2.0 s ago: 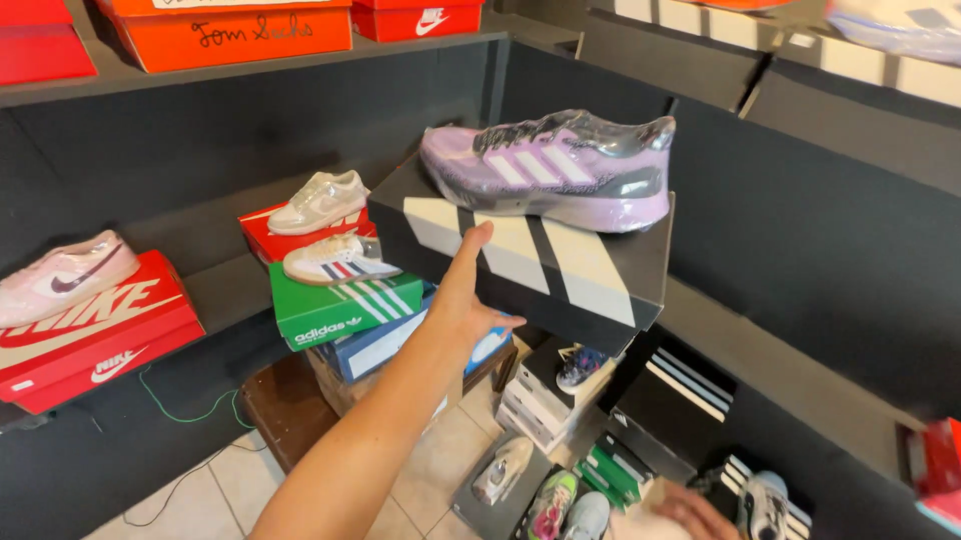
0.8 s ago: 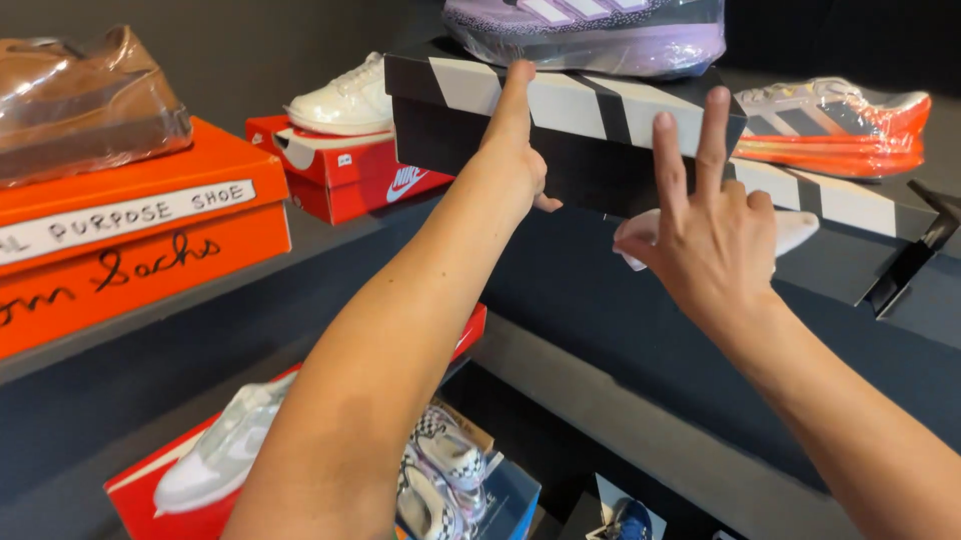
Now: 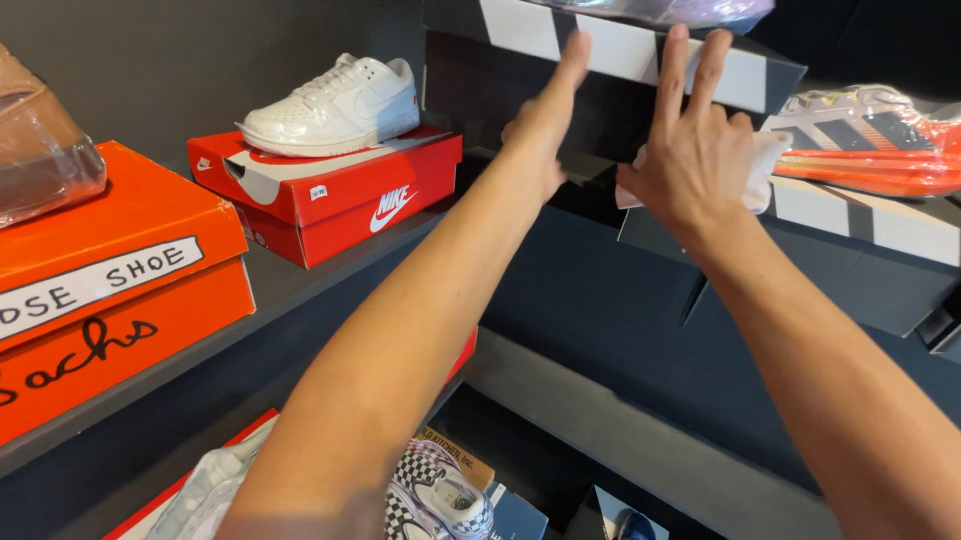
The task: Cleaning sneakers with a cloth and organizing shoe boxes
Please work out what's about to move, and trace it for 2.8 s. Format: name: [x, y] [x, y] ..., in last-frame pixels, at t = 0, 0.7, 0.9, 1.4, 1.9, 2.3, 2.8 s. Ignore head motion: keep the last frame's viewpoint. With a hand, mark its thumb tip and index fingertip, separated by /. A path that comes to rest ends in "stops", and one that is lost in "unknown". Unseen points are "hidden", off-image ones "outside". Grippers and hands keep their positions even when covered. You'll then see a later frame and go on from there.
black shoe box with white stripes: [601, 87] [551, 46] [524, 39] [517, 114] stops
lilac sneaker with white stripes: [653, 10] outside outside [536, 42] [514, 44] [514, 44] [505, 28]
pale pink cleaning cloth: [755, 168] [698, 130] [671, 123] [632, 183] [581, 168] [602, 94] [591, 99]
red Nike shoe box: [330, 187] [315, 176] [288, 173] [309, 166] [311, 155] stops
white Nike sneaker: [330, 110] [309, 89] [269, 83] [279, 73] [285, 65] stops
left hand: [584, 54]/[553, 113] [349, 214]/[338, 140] [319, 212]/[308, 139] [323, 186]/[324, 135] [327, 185]/[323, 134] [334, 197]/[330, 134] [356, 185]/[329, 124]
right hand: [628, 152]/[688, 28] [595, 120]/outside [574, 115]/outside [560, 181]/[581, 91] [586, 123]/[602, 101] [569, 43]/outside [560, 66]/[588, 9]

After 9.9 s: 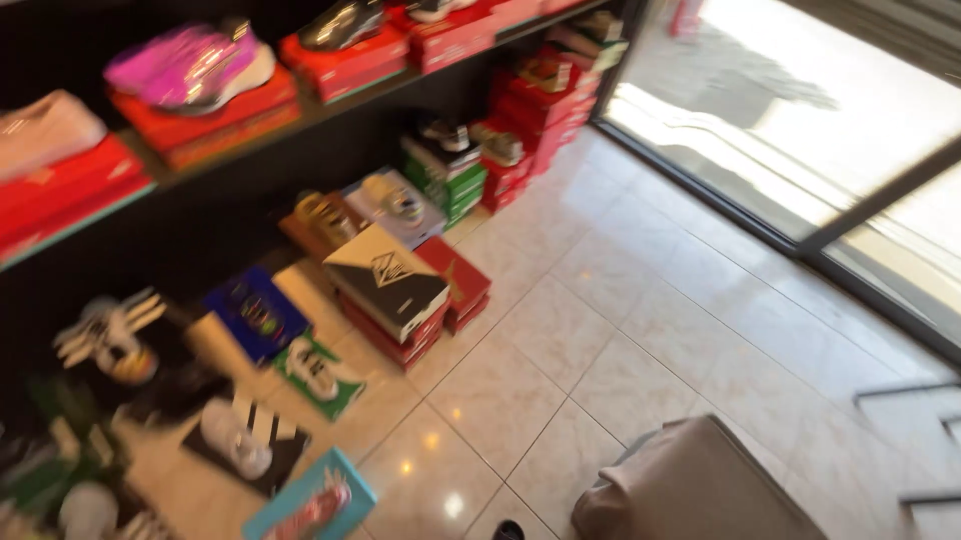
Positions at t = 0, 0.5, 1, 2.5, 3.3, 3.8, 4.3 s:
pale pink cleaning cloth: hidden [578, 430] [509, 399] [472, 370] [424, 468] outside outside

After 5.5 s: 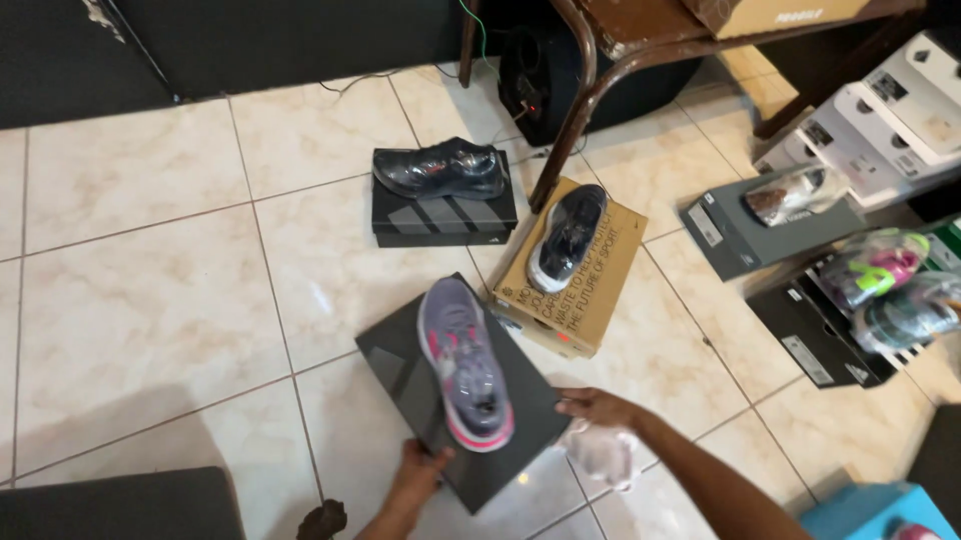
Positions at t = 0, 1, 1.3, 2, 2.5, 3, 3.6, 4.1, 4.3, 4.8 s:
pale pink cleaning cloth: [601, 450] [674, 393] [686, 403] [797, 389] [705, 402] [743, 342] [782, 339] [787, 418] [758, 409] [757, 429]
black shoe box with grey stripes: [458, 397] [655, 434] [654, 459] [700, 476] stops
purple sneaker with pink stripes: [464, 364] [638, 407] [644, 409] [677, 434] [676, 429] [835, 395] [879, 385] [732, 424] [797, 438] [716, 440]
right hand: [557, 405]/[547, 393] [682, 429]/[677, 392] [694, 436]/[709, 379] [775, 415]/[787, 400] [702, 430]/[708, 388] [735, 387]/[754, 347] [750, 369]/[785, 317] [802, 489]/[820, 414] [730, 488]/[758, 378] [760, 474]/[784, 404]

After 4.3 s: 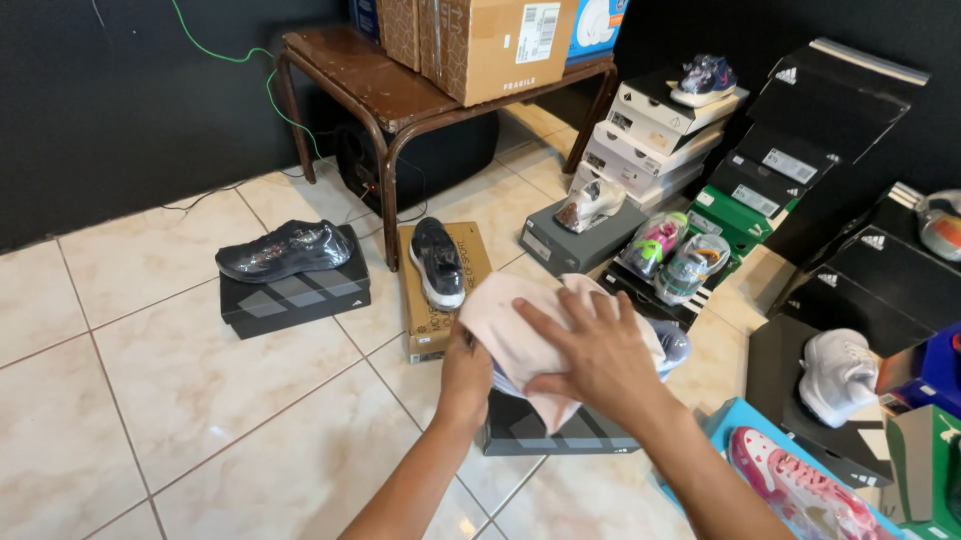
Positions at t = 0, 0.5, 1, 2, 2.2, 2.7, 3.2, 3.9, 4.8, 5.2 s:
pale pink cleaning cloth: [526, 322] [528, 336] [541, 335] [561, 428] [637, 331] [463, 347] [475, 329] [508, 307] [617, 262] [559, 253]
purple sneaker with pink stripes: [578, 348] [539, 372] [516, 369] [508, 360] [490, 352] [521, 340] [462, 336] [452, 318] [498, 291] [475, 298]
left hand: [481, 324]/[477, 313] [461, 337]/[465, 323] [465, 333]/[449, 317] [402, 338]/[430, 335] [386, 323]/[407, 323] [393, 321]/[406, 309] [387, 317]/[397, 296] [347, 332]/[362, 295] [404, 324]/[407, 292] [425, 321]/[429, 302]
right hand: [524, 386]/[518, 301] [542, 371]/[536, 313] [564, 363]/[556, 317] [577, 425]/[569, 409] [628, 357]/[631, 343] [431, 374]/[414, 320] [460, 367]/[452, 295] [503, 347]/[491, 293] [621, 235]/[605, 239] [545, 270]/[570, 223]

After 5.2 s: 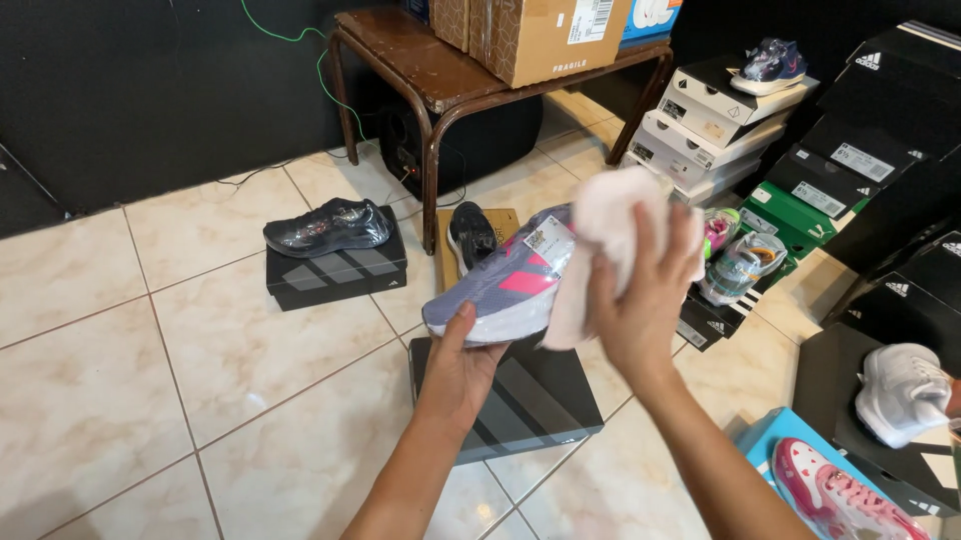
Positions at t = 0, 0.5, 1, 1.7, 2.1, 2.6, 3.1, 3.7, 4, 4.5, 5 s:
pale pink cleaning cloth: [613, 240] [548, 269] [676, 251] [560, 264] [584, 282] [584, 378] [537, 305] [553, 316] [508, 304] [583, 289] [604, 294]
purple sneaker with pink stripes: [518, 282] [548, 254] [551, 248] [515, 336] [484, 286] [493, 306] [533, 365] [527, 338] [513, 356] [470, 291] [504, 313]
left hand: [466, 302]/[470, 282] [435, 306]/[488, 313] [444, 303]/[520, 322] [390, 292]/[405, 277] [393, 291]/[368, 256] [469, 349]/[446, 287] [574, 387]/[524, 291] [539, 372]/[508, 267] [466, 328]/[469, 284] [375, 300]/[393, 263] [385, 280]/[419, 283]
right hand: [596, 257]/[628, 208] [570, 287]/[550, 253] [642, 254]/[639, 203] [601, 290]/[542, 267] [622, 263]/[572, 271] [594, 271]/[575, 294] [556, 333]/[547, 260] [572, 288]/[549, 259] [509, 363]/[529, 261] [575, 293]/[575, 265] [597, 340]/[603, 264]

